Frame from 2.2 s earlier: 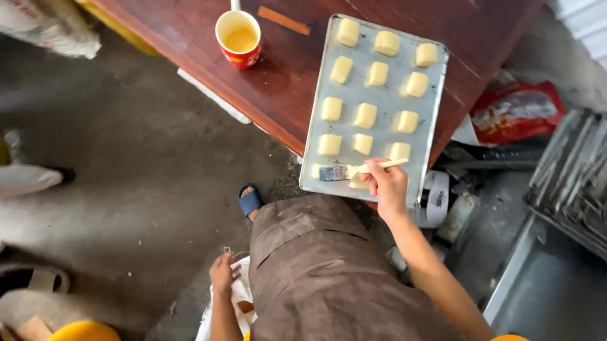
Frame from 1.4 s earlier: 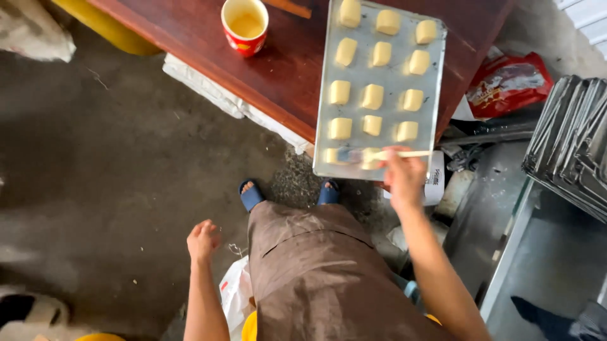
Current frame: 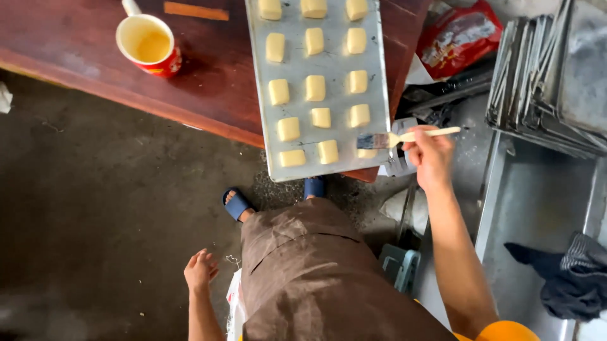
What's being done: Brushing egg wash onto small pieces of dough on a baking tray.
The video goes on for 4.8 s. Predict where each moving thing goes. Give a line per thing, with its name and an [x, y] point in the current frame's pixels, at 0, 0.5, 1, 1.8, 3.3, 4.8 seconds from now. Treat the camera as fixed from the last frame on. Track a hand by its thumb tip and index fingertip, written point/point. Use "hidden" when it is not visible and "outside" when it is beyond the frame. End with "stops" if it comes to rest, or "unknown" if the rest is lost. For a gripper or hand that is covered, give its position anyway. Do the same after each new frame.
pastry brush with cream handle: [406, 137] [415, 127] [407, 144] [410, 87] [406, 82] [180, 20]
left hand: [204, 253]/[207, 249] [224, 249]/[225, 246] [240, 263]/[241, 261] [217, 262]/[218, 261] [210, 270]/[212, 268] [187, 238]/[192, 235]
right hand: [419, 132]/[412, 132] [423, 121]/[419, 121] [417, 138]/[411, 138] [416, 81]/[411, 82] [414, 75]/[407, 82] [188, 7]/[184, 5]

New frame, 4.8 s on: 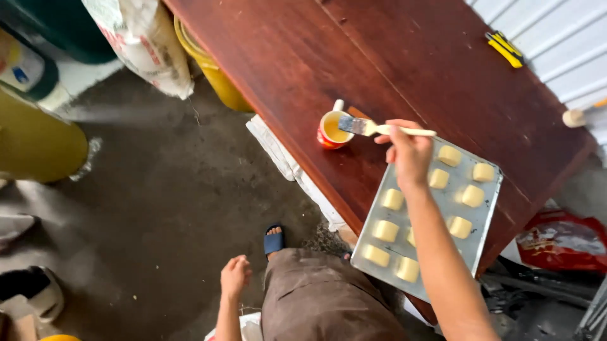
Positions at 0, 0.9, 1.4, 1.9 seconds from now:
pastry brush with cream handle: [384, 130] [358, 113] hidden hidden
left hand: [243, 259]/[247, 258] [238, 306]/[239, 305] outside [232, 309]/[236, 306]
right hand: [397, 127]/[392, 124] [338, 120]/[367, 94] unknown

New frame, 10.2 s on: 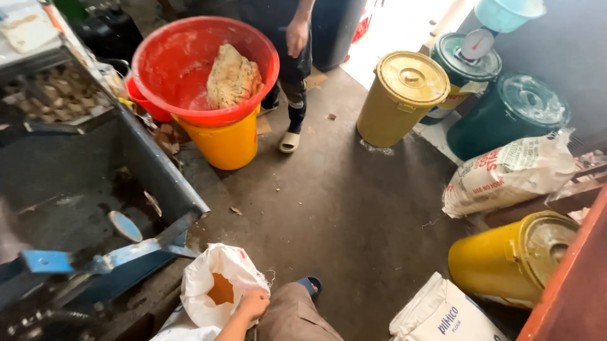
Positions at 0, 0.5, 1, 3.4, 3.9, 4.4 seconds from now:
left hand: [268, 301]/[266, 302] [292, 258]/[291, 259] [313, 253]/[310, 252] outside unknown

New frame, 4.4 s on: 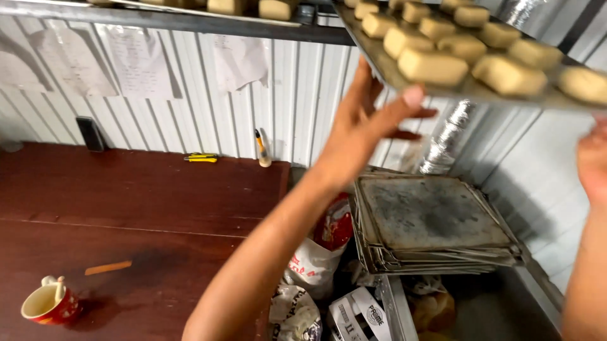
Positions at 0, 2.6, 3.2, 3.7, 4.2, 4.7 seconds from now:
metal baking tray with dough pieces: [474, 52] [384, 31] hidden hidden hidden hidden
metal baking tray with dough pieces: hidden [285, 18] [251, 69] [239, 215] [221, 303] [199, 308]
right hand: outside [264, 18]/[276, 26] [195, 79]/[210, 73] outside outside outside

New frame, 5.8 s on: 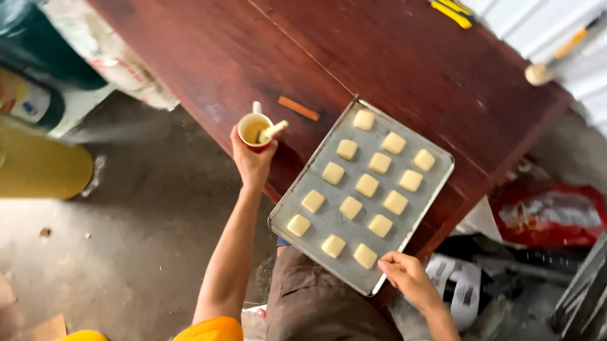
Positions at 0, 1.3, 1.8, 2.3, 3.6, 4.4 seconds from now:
pastry brush with cream handle: [271, 132] [298, 133] hidden hidden [335, 179] [329, 203]
red mug of egg wash: [256, 132] [261, 148] stops
left hand: [273, 137]/[241, 120] [262, 172]/[234, 149] [215, 281]/[188, 274] [233, 254]/[217, 246] [229, 238]/[229, 228] [228, 202]/[231, 193]
right hand: [379, 262]/[379, 271] [296, 131]/[298, 128] unknown

